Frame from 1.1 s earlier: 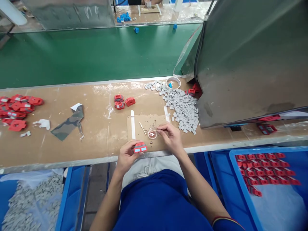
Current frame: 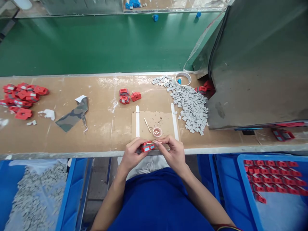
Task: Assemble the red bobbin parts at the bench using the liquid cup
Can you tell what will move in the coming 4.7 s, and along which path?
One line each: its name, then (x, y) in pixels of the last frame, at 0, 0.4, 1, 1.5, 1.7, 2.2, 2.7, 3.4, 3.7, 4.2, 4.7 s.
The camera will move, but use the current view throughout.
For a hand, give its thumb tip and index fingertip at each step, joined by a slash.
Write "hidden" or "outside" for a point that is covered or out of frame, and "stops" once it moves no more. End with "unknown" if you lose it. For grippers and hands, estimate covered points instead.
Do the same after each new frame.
red plastic toy car body: (148, 147) (148, 147) (148, 147) (146, 147) (146, 146) (146, 146) (145, 147) (148, 153) (149, 155) stops
thin applicator stick: (155, 142) (156, 142) (161, 132) stops
small grey plastic insert: hidden hidden hidden hidden hidden hidden (177, 136) (158, 151) (153, 151) (152, 151) (152, 153)
left hand: (149, 149)/(150, 144) (150, 149)/(150, 144) (149, 149)/(150, 144) (149, 149)/(149, 143) (149, 149)/(149, 144) (149, 149)/(149, 144) (149, 150)/(148, 144) (150, 156)/(151, 144) (151, 156)/(152, 149) (151, 155)/(152, 150) (151, 157)/(154, 152)
right hand: (156, 142)/(159, 146) (155, 143)/(157, 148) (163, 133)/(163, 137) (177, 112)/(172, 111) (180, 113)/(177, 114) (180, 120)/(178, 122) (179, 134)/(178, 136) (159, 150)/(157, 151) (153, 150)/(152, 151) (155, 151)/(156, 159) (155, 154)/(153, 159)

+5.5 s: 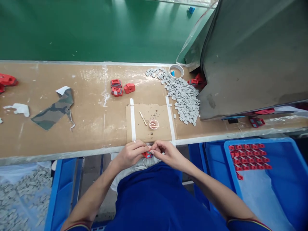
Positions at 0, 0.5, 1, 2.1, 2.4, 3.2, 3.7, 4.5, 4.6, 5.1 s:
red plastic toy car body: (148, 154) (157, 149) (160, 150) (159, 151) (158, 150) (260, 130) (265, 120) stops
red plastic toy car body: (129, 88) (129, 88) (129, 88) (129, 88) (129, 88) (128, 85) (119, 125) (138, 139) (138, 139) (143, 140)
thin applicator stick: (158, 126) (158, 126) (158, 126) (158, 126) (158, 126) hidden hidden (157, 120) (157, 121) (155, 133)
left hand: (145, 152)/(151, 151) (149, 155)/(152, 151) (150, 154)/(150, 156) (153, 154)/(163, 144) (151, 155)/(160, 144) (134, 85)/(130, 83) (126, 124)/(118, 118) (142, 142)/(140, 136) (142, 142)/(140, 136) (145, 141)/(144, 137)
right hand: (148, 151)/(152, 154) (155, 154)/(152, 145) (156, 155)/(152, 147) (159, 152)/(158, 153) (161, 154)/(158, 152) (253, 136)/(249, 139) (258, 124)/(257, 124) (160, 121)/(156, 122) (159, 121)/(157, 124) (160, 131)/(160, 134)

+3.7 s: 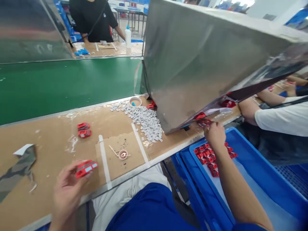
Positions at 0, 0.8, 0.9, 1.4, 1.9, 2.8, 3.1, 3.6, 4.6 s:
red plastic toy car body: (86, 169) (111, 176) (112, 176) (116, 174) (117, 174) (115, 175) (114, 175) (114, 180) (116, 181)
thin applicator stick: hidden (124, 151) (124, 151) (122, 165) (120, 168) (126, 156) stops
small grey plastic insert: hidden hidden hidden hidden hidden hidden hidden (144, 136) (119, 176)
left hand: (91, 167)/(85, 162) (115, 178)/(112, 171) (115, 177)/(113, 171) (118, 176)/(117, 171) (118, 176)/(118, 172) (117, 176)/(116, 172) (117, 177)/(116, 173) (115, 180)/(116, 169) (117, 182)/(118, 173)
right hand: (205, 127)/(206, 127) (126, 151)/(124, 153) (126, 152)/(125, 154) (125, 162)/(127, 164) (121, 169)/(121, 173) (139, 145)/(137, 142) (144, 141)/(141, 141) (143, 136)/(142, 138) (120, 173)/(119, 178)

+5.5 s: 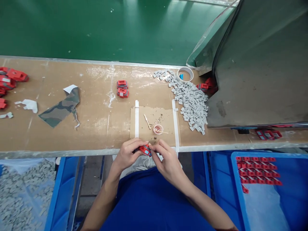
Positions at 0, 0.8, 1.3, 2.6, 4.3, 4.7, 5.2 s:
red plastic toy car body: (146, 150) (146, 156) (150, 154) (167, 155) (284, 132) (287, 135) (287, 135)
red plastic toy car body: (123, 93) (123, 93) (123, 93) (123, 93) (90, 107) (109, 125) (139, 142)
left hand: (147, 149)/(150, 145) (146, 155)/(152, 152) (146, 155)/(147, 152) (154, 156)/(160, 145) (94, 108)/(88, 108) (109, 124)/(106, 116) (144, 144)/(145, 136)
right hand: (151, 149)/(149, 152) (146, 153)/(151, 158) (152, 157)/(149, 148) (162, 156)/(160, 143) (267, 133)/(263, 131) (198, 146)/(193, 141) (165, 130)/(160, 130)

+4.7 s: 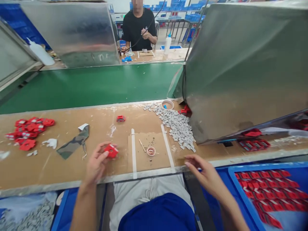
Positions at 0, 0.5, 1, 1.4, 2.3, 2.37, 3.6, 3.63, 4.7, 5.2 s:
red plastic toy car body: (111, 151) (136, 165) (138, 165) (139, 165) (139, 165) (138, 164) (137, 166) (137, 167) (139, 172) (139, 172)
thin applicator stick: (154, 153) (154, 152) (155, 149) (148, 159) (147, 159) (154, 154) (156, 151) stops
small grey plastic insert: hidden hidden hidden hidden hidden hidden (168, 146) (167, 148) (143, 166) (142, 167)
left hand: (111, 150)/(109, 145) (141, 167)/(142, 159) (141, 168)/(142, 159) (143, 167)/(142, 162) (142, 167)/(142, 161) (142, 167)/(142, 161) (140, 170)/(141, 157) (140, 170)/(141, 157) (141, 175)/(143, 165) (142, 174)/(144, 167)
right hand: (186, 163)/(185, 159) (156, 151)/(154, 152) (158, 148)/(159, 151) (153, 158)/(153, 161) (152, 156)/(152, 160) (156, 153)/(156, 157) (173, 147)/(167, 147) (172, 150)/(166, 149) (143, 166)/(142, 169) (145, 166)/(143, 172)

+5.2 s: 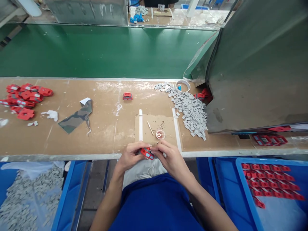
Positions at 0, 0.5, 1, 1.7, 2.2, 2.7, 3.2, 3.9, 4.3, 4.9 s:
red plastic toy car body: (147, 154) (148, 154) (149, 155) (148, 161) (150, 155) (155, 153) (161, 155) (160, 158) (157, 156) (155, 151)
left hand: (150, 155)/(151, 149) (151, 155)/(152, 149) (151, 155)/(155, 150) (149, 159)/(154, 157) (152, 166)/(152, 152) (151, 156)/(151, 156) (159, 161)/(160, 149) (161, 163)/(165, 154) (159, 165)/(163, 151) (155, 157)/(157, 147)
right hand: (153, 149)/(151, 154) (153, 150)/(153, 156) (155, 153)/(154, 158) (150, 158)/(155, 164) (153, 159)/(153, 150) (154, 158)/(153, 149) (163, 160)/(160, 151) (165, 161)/(165, 164) (164, 159)/(161, 159) (160, 157)/(159, 152)

